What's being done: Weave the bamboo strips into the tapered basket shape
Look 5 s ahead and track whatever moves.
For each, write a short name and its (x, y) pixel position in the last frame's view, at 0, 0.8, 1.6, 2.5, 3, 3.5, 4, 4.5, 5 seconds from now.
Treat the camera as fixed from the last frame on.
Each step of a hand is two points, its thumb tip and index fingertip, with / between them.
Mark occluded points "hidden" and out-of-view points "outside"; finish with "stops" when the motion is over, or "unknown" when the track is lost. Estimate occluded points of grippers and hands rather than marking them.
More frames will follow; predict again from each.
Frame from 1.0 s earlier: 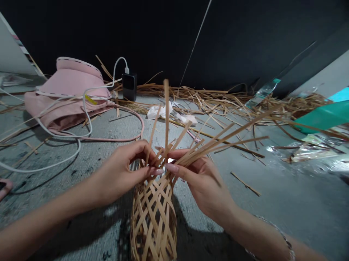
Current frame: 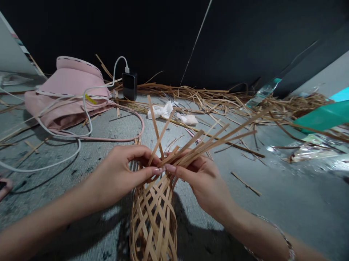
right hand: (165, 167)/(166, 161) (165, 166)/(162, 160) (165, 165)/(164, 160) (165, 166)/(165, 158) (165, 166)/(164, 158) (165, 165)/(166, 159) (164, 164)/(164, 159) (165, 166)/(163, 163) (169, 156)/(165, 160)

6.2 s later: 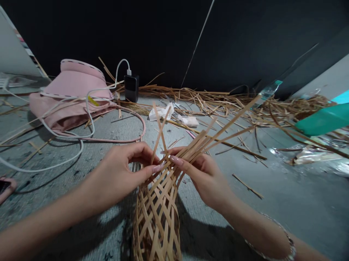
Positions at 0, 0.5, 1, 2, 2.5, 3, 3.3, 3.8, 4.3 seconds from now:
left hand: (162, 165)/(160, 166) (157, 162)/(158, 163) (161, 163)/(155, 156) (151, 158)/(156, 162) (155, 159)/(162, 163) (161, 162)/(166, 167) (156, 157)/(156, 153) (153, 162)/(162, 165) (162, 150)/(160, 153)
right hand: (172, 159)/(168, 152) (174, 157)/(170, 154) (175, 157)/(173, 152) (175, 156)/(173, 154) (171, 156)/(167, 154) (174, 155)/(168, 144) (174, 154)/(169, 149) (170, 159)/(164, 159) (165, 162)/(158, 161)

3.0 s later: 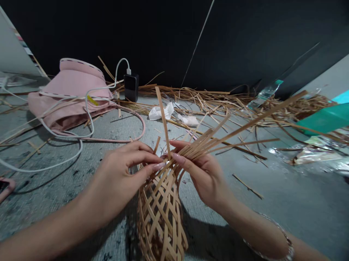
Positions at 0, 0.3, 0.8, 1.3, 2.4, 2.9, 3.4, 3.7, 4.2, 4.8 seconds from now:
woven bamboo basket: (161, 212) (160, 208) (159, 210) (156, 212) (166, 193) (162, 168) (164, 175) (166, 172) (163, 175) (168, 173)
left hand: (161, 162)/(166, 168) (155, 157)/(156, 153) (152, 162)/(161, 165) (162, 149)/(159, 153) unknown
right hand: (174, 155)/(168, 143) (174, 154)/(169, 149) (170, 159)/(164, 159) (165, 162)/(158, 161) (178, 147)/(173, 146) (159, 133)/(155, 134) (156, 136)/(153, 137) (154, 135)/(152, 137) (151, 136)/(149, 140) (157, 148)/(156, 140)

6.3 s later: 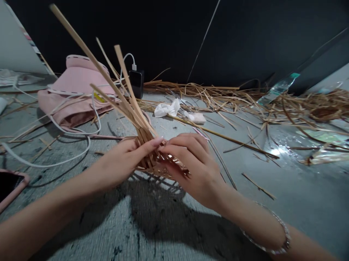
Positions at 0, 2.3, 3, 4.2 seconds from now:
woven bamboo basket: (161, 163) (157, 178) (161, 182) (166, 141)
right hand: (163, 158)/(160, 154) (162, 166)/(166, 172) (168, 169)/(172, 177) (141, 178)/(133, 176)

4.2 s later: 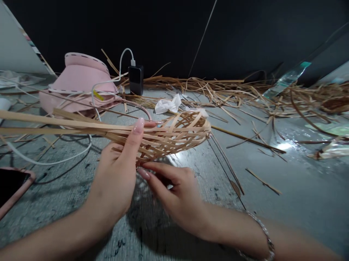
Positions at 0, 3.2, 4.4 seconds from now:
woven bamboo basket: (166, 136) (161, 188) (169, 185)
right hand: (142, 174)/(133, 172) (160, 166)/(165, 161) (159, 161)/(159, 169)

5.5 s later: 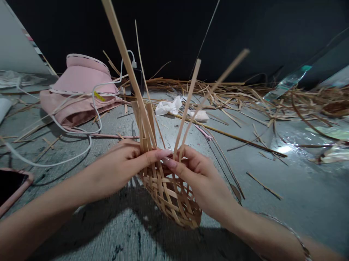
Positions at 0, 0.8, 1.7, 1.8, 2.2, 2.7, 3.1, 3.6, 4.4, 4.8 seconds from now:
woven bamboo basket: (169, 191) (159, 203) (163, 208) (163, 208) (160, 211) (156, 212) (152, 220) (151, 215) (148, 216) (152, 219)
left hand: (170, 150)/(167, 165) (161, 156)/(150, 176) (168, 158)/(138, 178) (167, 160)/(141, 182) (166, 162)/(145, 184) (162, 164)/(136, 180) (169, 170)/(143, 189) (160, 168)/(143, 188) (169, 166)/(146, 187) (168, 168)/(147, 190)
right hand: (163, 158)/(168, 163) (154, 173)/(160, 173) (149, 189)/(161, 173) (147, 190)/(160, 180) (143, 189)/(156, 185) (152, 184)/(163, 180) (145, 196)/(150, 181) (151, 183)/(162, 171) (146, 231)/(142, 178) (150, 198)/(147, 174)

